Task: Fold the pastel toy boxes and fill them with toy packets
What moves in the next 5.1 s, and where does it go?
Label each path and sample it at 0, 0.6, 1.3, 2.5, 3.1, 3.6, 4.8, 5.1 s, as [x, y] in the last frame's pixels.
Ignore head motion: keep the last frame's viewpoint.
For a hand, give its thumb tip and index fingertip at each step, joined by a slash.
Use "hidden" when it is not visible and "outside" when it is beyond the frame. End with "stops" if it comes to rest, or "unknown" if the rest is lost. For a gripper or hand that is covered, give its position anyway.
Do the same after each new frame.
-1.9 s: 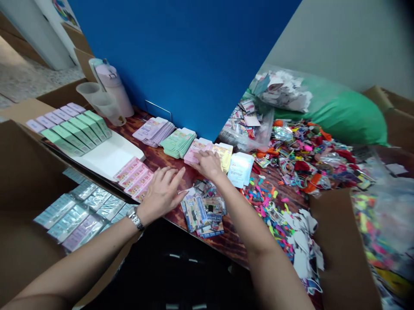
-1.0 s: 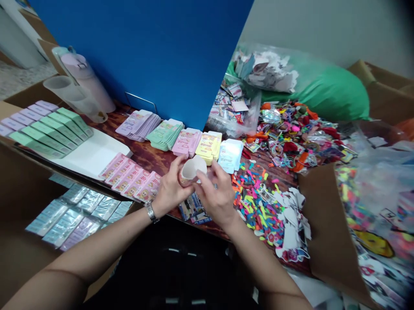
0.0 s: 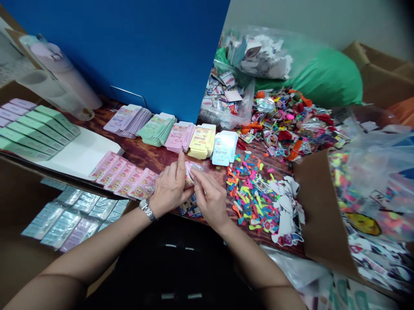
pink toy box: [189, 174] [184, 177] [183, 169] [202, 180] [207, 182] [212, 185] [211, 180] [213, 179]
printed trading card: hidden hidden [204, 186] [202, 181] [209, 181] [214, 185] hidden hidden
small white sticker: hidden hidden hidden hidden [262, 179] hidden [216, 178] [218, 176]
left hand: [194, 183]/[182, 152] [202, 196]/[184, 150] [194, 187]/[184, 154] [202, 190]/[201, 166] [208, 192]/[207, 168] [211, 196]/[211, 172] [213, 190]/[210, 163] [214, 190]/[212, 162]
right hand: [196, 182]/[187, 168] [207, 169]/[205, 161] [205, 193]/[208, 175] [258, 176]/[257, 171] [267, 179]/[265, 178] [244, 170]/[244, 171] unknown

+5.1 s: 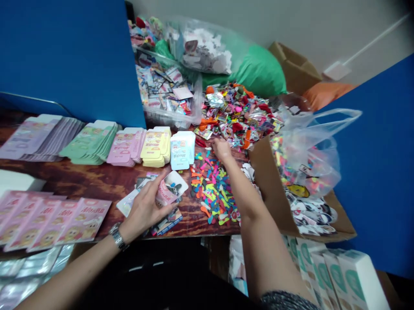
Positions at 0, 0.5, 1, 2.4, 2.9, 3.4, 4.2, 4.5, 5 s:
pink toy box: [169, 190] [159, 192] [155, 203] [99, 224] [82, 223] [83, 195] outside outside outside
row of pink toy boxes: [50, 220] [50, 220] [50, 220] [50, 220] [55, 218] [62, 211] outside outside outside
left hand: [173, 201]/[164, 173] [172, 203]/[156, 172] [165, 212]/[158, 186] [101, 234]/[101, 203] [8, 219]/outside [56, 236]/[41, 207] outside outside outside
right hand: [212, 142]/[211, 143] [172, 189]/[165, 181] [166, 198]/[161, 185] [116, 226]/[101, 212] [89, 230]/[98, 196] [87, 212]/[77, 188] outside outside outside

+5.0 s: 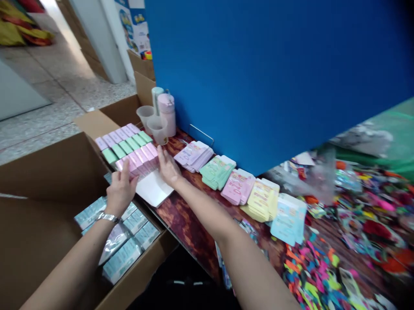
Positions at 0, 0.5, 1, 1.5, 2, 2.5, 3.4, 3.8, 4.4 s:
yellow toy box: [263, 197] [263, 197] [263, 197] [262, 200] [270, 205] [271, 233] [267, 250] [263, 251] [256, 246]
right hand: [163, 163]/[160, 147] [213, 198]/[211, 180] [260, 217]/[258, 209] [260, 209]/[263, 197] [280, 198]/[277, 188] [299, 258]/[295, 241] [299, 266]/[284, 250] [285, 272]/[275, 252] [291, 255]/[277, 234]

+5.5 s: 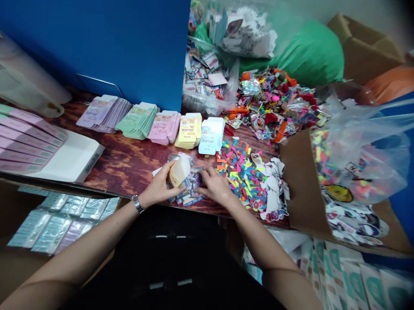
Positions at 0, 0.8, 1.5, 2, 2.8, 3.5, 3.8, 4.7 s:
yellow toy box: [179, 171] [176, 169] [193, 172] [195, 172] [206, 173] [212, 171] [213, 174] [209, 172]
dark printed trading card: [195, 178] [192, 164] [194, 169] [196, 169] [205, 169] [213, 169] [215, 172] [211, 170]
small white sticker: hidden hidden [257, 156] [259, 157] [214, 167] hidden hidden hidden
left hand: [185, 187]/[179, 162] [185, 177]/[175, 160] [194, 181]/[188, 160] [198, 182]/[193, 160] [206, 181]/[205, 160] [212, 181]/[211, 157] [211, 183]/[212, 160] [210, 184]/[207, 160]
right hand: [197, 188]/[199, 173] [209, 162]/[203, 160] [254, 155]/[261, 150] [255, 157]/[257, 152] [215, 170]/[214, 168] [256, 133]/[254, 131] [252, 135]/[253, 132] [259, 134]/[255, 127]

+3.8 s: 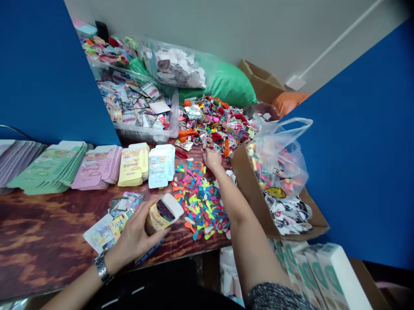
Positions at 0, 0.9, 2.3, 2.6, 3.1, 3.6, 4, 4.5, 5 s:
yellow toy box: [164, 214] [154, 218] [146, 215] [132, 226] [115, 234] [115, 240] [108, 245] [104, 244] [60, 250]
dark printed trading card: [166, 210] [160, 211] [156, 203] [151, 204] [140, 208] [136, 216] [136, 215] hidden hidden
small clear toy packet: hidden [206, 149] [174, 180] [144, 204] hidden hidden hidden hidden hidden
left hand: [164, 225]/[160, 198] [161, 228]/[154, 200] [156, 221]/[145, 197] [149, 224]/[139, 199] [143, 224]/[125, 195] [142, 234]/[131, 207] [142, 233]/[127, 203] [140, 228]/[112, 198] [98, 238]/[53, 206]
right hand: [204, 155]/[205, 151] [207, 155]/[203, 149] [172, 182]/[172, 178] [147, 207]/[143, 204] [152, 216]/[141, 211] [145, 223]/[136, 222] [140, 222]/[131, 217] [138, 226]/[123, 220] [116, 217]/[101, 197]

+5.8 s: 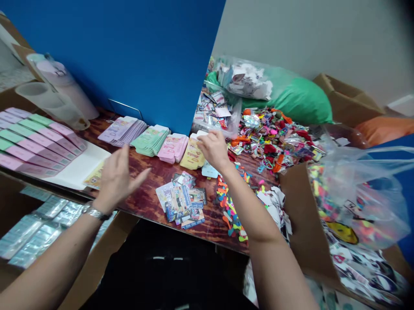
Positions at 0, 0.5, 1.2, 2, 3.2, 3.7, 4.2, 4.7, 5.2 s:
yellow toy box: [193, 152] [192, 173] [189, 185] [189, 186] [186, 185] [180, 191] [184, 187] [193, 191] [198, 194]
dark printed trading card: hidden hidden hidden hidden hidden [198, 197] [215, 185] [196, 189] [200, 192]
left hand: [151, 172]/[131, 143] [194, 184]/[185, 163] [193, 193]/[189, 170] [192, 195]/[183, 164] [193, 206]/[175, 163] [185, 207]/[182, 179] [184, 199]/[180, 178] [192, 200]/[191, 178] [197, 204]/[197, 180]
right hand: [199, 144]/[197, 140] [196, 180]/[195, 168] [195, 181]/[192, 177] [194, 193]/[194, 176] [205, 178]/[204, 169] [196, 206]/[197, 188] [230, 185]/[225, 182] [229, 188]/[223, 178] [263, 196]/[264, 196]

